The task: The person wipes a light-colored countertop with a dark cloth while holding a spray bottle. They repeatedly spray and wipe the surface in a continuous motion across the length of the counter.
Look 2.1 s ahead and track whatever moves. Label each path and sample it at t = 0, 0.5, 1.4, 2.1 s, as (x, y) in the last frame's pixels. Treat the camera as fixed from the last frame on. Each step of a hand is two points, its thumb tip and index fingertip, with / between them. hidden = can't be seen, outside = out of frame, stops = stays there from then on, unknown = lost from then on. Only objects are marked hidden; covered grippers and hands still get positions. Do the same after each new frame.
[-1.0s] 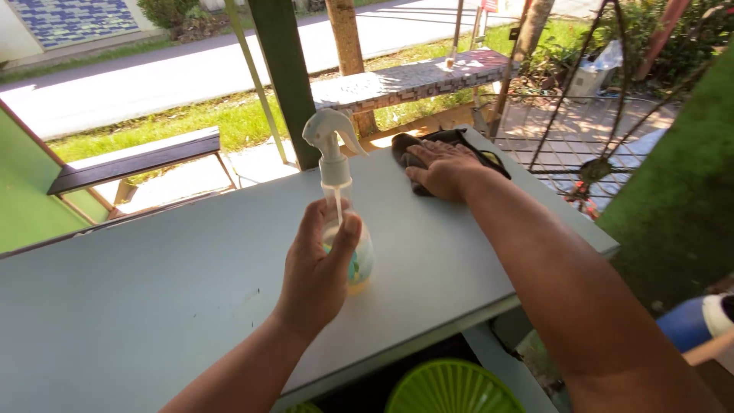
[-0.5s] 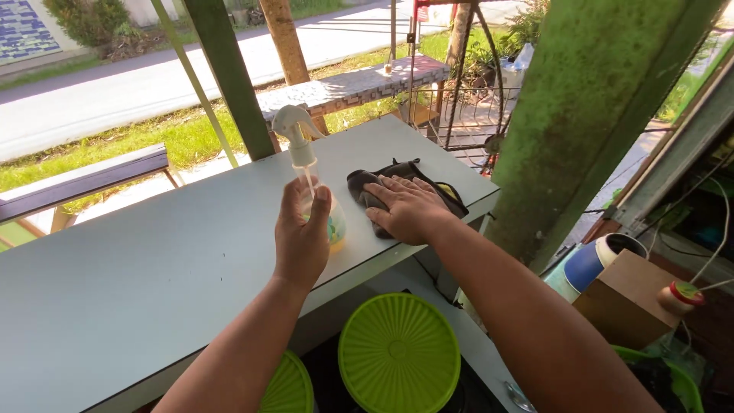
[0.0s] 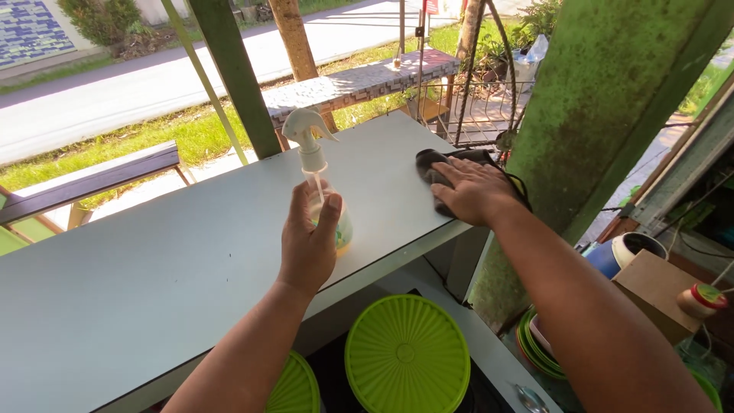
clear spray bottle with white trigger: (320, 187) (312, 143) (319, 136) (279, 209)
dark cleaning cloth: (468, 181) (425, 150) (405, 143) (396, 205)
left hand: (338, 195)/(330, 187) (331, 148)/(318, 143) (335, 137)/(327, 136) (293, 215)/(293, 199)
right hand: (430, 186)/(434, 166) (388, 154)/(393, 139) (365, 151)/(374, 135) (398, 186)/(381, 176)

